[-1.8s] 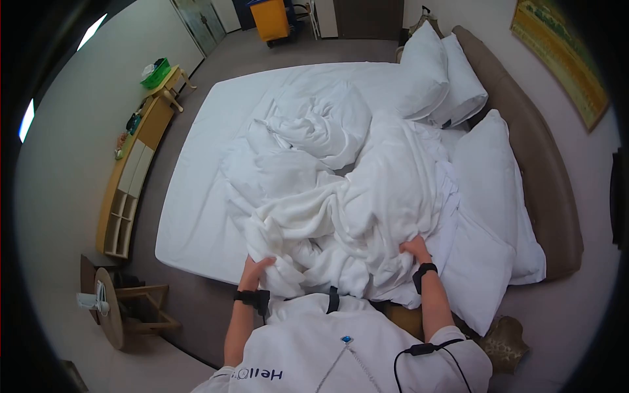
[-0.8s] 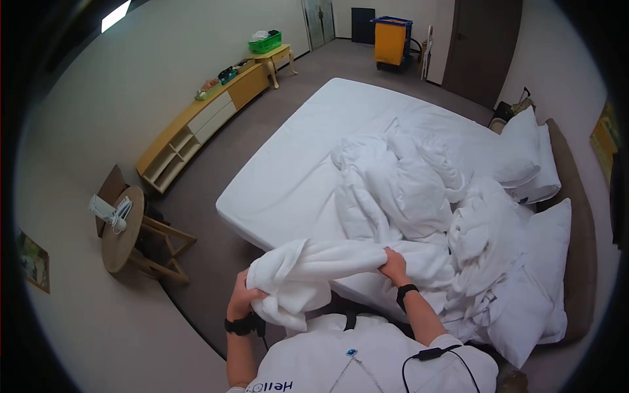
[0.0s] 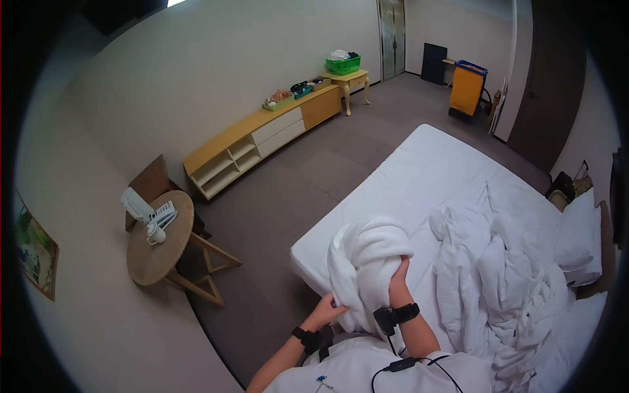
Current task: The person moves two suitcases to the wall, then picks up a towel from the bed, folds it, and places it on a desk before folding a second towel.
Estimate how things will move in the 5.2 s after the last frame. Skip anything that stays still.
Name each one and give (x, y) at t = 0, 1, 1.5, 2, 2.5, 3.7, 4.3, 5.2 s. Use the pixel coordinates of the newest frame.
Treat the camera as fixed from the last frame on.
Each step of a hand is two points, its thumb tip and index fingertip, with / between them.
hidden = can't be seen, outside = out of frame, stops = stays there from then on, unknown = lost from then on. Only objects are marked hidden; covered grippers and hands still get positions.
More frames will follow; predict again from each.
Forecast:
white bath towel: (367, 267) (281, 195) (294, 171) (336, 147) (353, 118) (428, 109) (423, 112) (424, 123)
left hand: (347, 310)/(346, 291) (253, 211)/(262, 210) (269, 181)/(277, 182) (318, 142)/(323, 144) (354, 113)/(356, 117) (435, 92)/(432, 94) (440, 106)/(439, 108) (438, 122)/(438, 124)
right hand: (402, 247)/(388, 238) (305, 194)/(304, 185) (314, 168)/(316, 162) (350, 152)/(354, 150) (355, 116)/(364, 118) (433, 128)/(436, 134) (427, 109)/(438, 113) (434, 117)/(435, 121)

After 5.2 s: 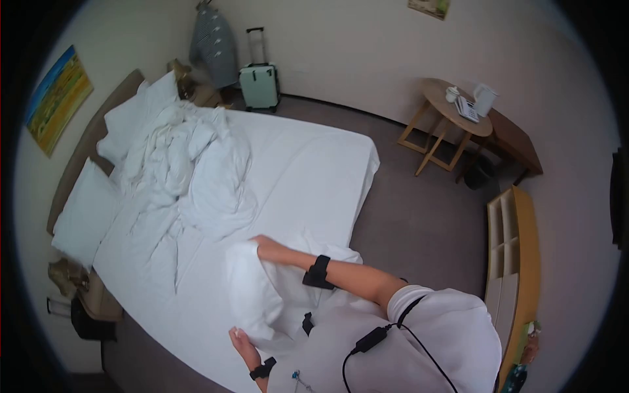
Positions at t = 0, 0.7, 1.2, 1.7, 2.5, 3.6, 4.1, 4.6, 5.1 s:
white bath towel: (270, 290) (253, 294) (263, 287) (261, 294) (259, 306) (215, 324) (209, 309) (221, 303) (218, 301)
left hand: (242, 331)/(242, 329) (247, 345)/(246, 348) (272, 355)/(267, 355) (259, 359)/(252, 360) outside/(238, 392) outside (164, 354)/(147, 355) (230, 349)/(238, 355) (224, 350)/(229, 346)
right hand: (245, 249)/(244, 253) (240, 212)/(239, 214) (258, 185)/(256, 189) (270, 176)/(266, 184) (284, 168)/(277, 175) (212, 210)/(219, 211) (204, 202)/(208, 194) (213, 241)/(220, 238) (199, 225)/(204, 225)

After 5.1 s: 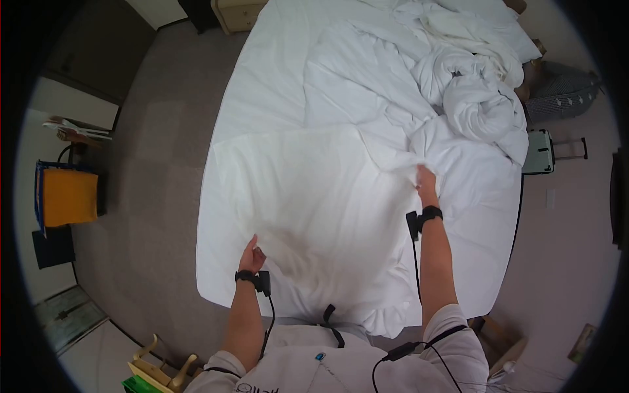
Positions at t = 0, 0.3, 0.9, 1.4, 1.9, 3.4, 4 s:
white bath towel: (324, 218) (326, 216) (324, 232) (319, 232) (320, 241) (316, 268) (307, 264)
left hand: (254, 236)/(261, 237) (252, 240)/(258, 244) (206, 241)/(200, 242) (289, 296)/(290, 289) (296, 304)/(301, 299) (234, 321)/(240, 317) (247, 319)/(255, 313)
right hand: (419, 165)/(418, 168) (441, 152)/(438, 148) (387, 310)/(398, 303) (354, 319)/(349, 321) (346, 314)/(357, 309) (401, 342)/(405, 337) (389, 350)/(394, 347)

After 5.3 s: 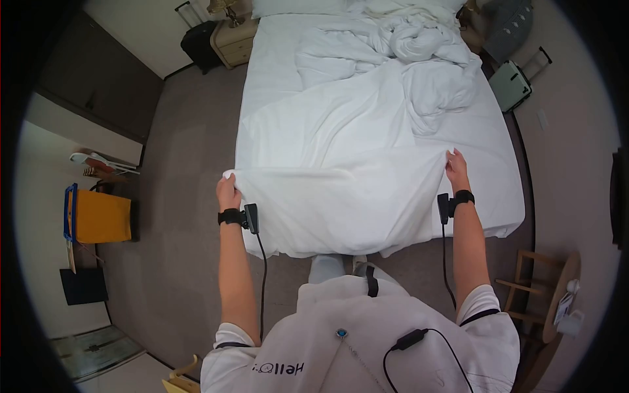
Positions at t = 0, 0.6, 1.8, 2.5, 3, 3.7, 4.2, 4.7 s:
white bath towel: (339, 172) (336, 167) (343, 175) (333, 161) (332, 167) (357, 290) outside (372, 321)
left hand: (232, 176)/(233, 174) (270, 240)/(257, 229) (266, 192)/(254, 185) (292, 240)/(272, 239) (263, 236)/(265, 236) (176, 366)/(172, 351) outside (158, 363)/(155, 352)
right hand: (447, 152)/(448, 148) (417, 235)/(428, 224) (452, 194)/(452, 188) (425, 211)/(425, 211) (453, 205)/(451, 201) (531, 232)/(531, 221) (579, 249)/(583, 239) (550, 225)/(553, 210)

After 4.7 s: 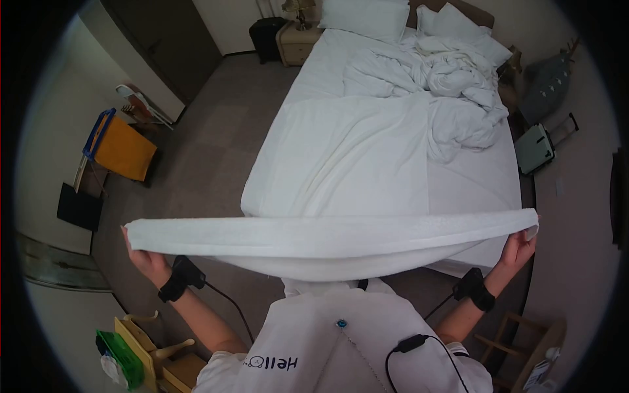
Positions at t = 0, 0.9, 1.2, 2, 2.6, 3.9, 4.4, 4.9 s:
white bath towel: (339, 211) (337, 107) (340, 112) (349, 127) (340, 126) (345, 125) (344, 121) (342, 127)
left hand: (127, 233)/(132, 223) (253, 80)/(256, 82) (264, 84)/(266, 85) (282, 107)/(277, 110) (295, 103)/(293, 99) (290, 100)/(287, 100) (286, 99)/(283, 99) (286, 105)/(282, 106)
right hand: (535, 229)/(538, 215) (444, 73)/(448, 75) (431, 73)/(435, 75) (419, 94)/(422, 95) (387, 106)/(389, 102) (410, 89)/(415, 87) (406, 88)/(410, 89) (406, 96)/(409, 94)

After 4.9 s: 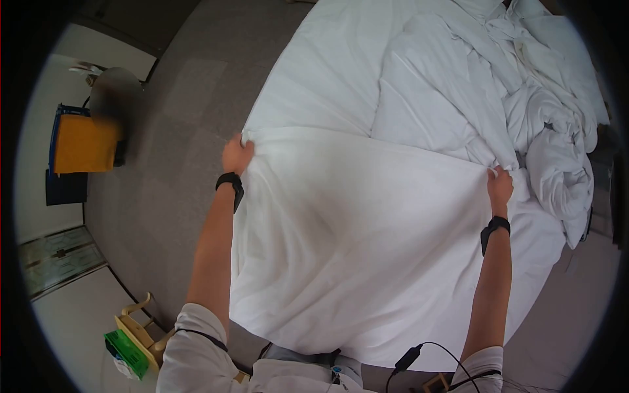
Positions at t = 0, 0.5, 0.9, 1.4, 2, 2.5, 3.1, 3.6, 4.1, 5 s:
white bath towel: (349, 236) (348, 240) (352, 238) (351, 238) (356, 241) (360, 233) (379, 241) (374, 239) (357, 237) (335, 258)
left hand: (249, 141)/(242, 137) (254, 127)/(252, 135) (248, 128)/(242, 139) (240, 131)/(232, 126) (234, 126)/(231, 129) (226, 103)/(225, 108) (256, 125)/(246, 109) (251, 162)/(240, 161) (240, 175)/(230, 178) (232, 281)/(227, 278)
right hand: (490, 172)/(496, 171) (490, 185)/(499, 171) (504, 199)/(511, 194) (519, 195)/(525, 192) (522, 205)/(527, 206) (521, 197)/(529, 200) (524, 186)/(524, 185) (510, 207)/(511, 208) (501, 223)/(502, 221) (433, 323)/(437, 324)

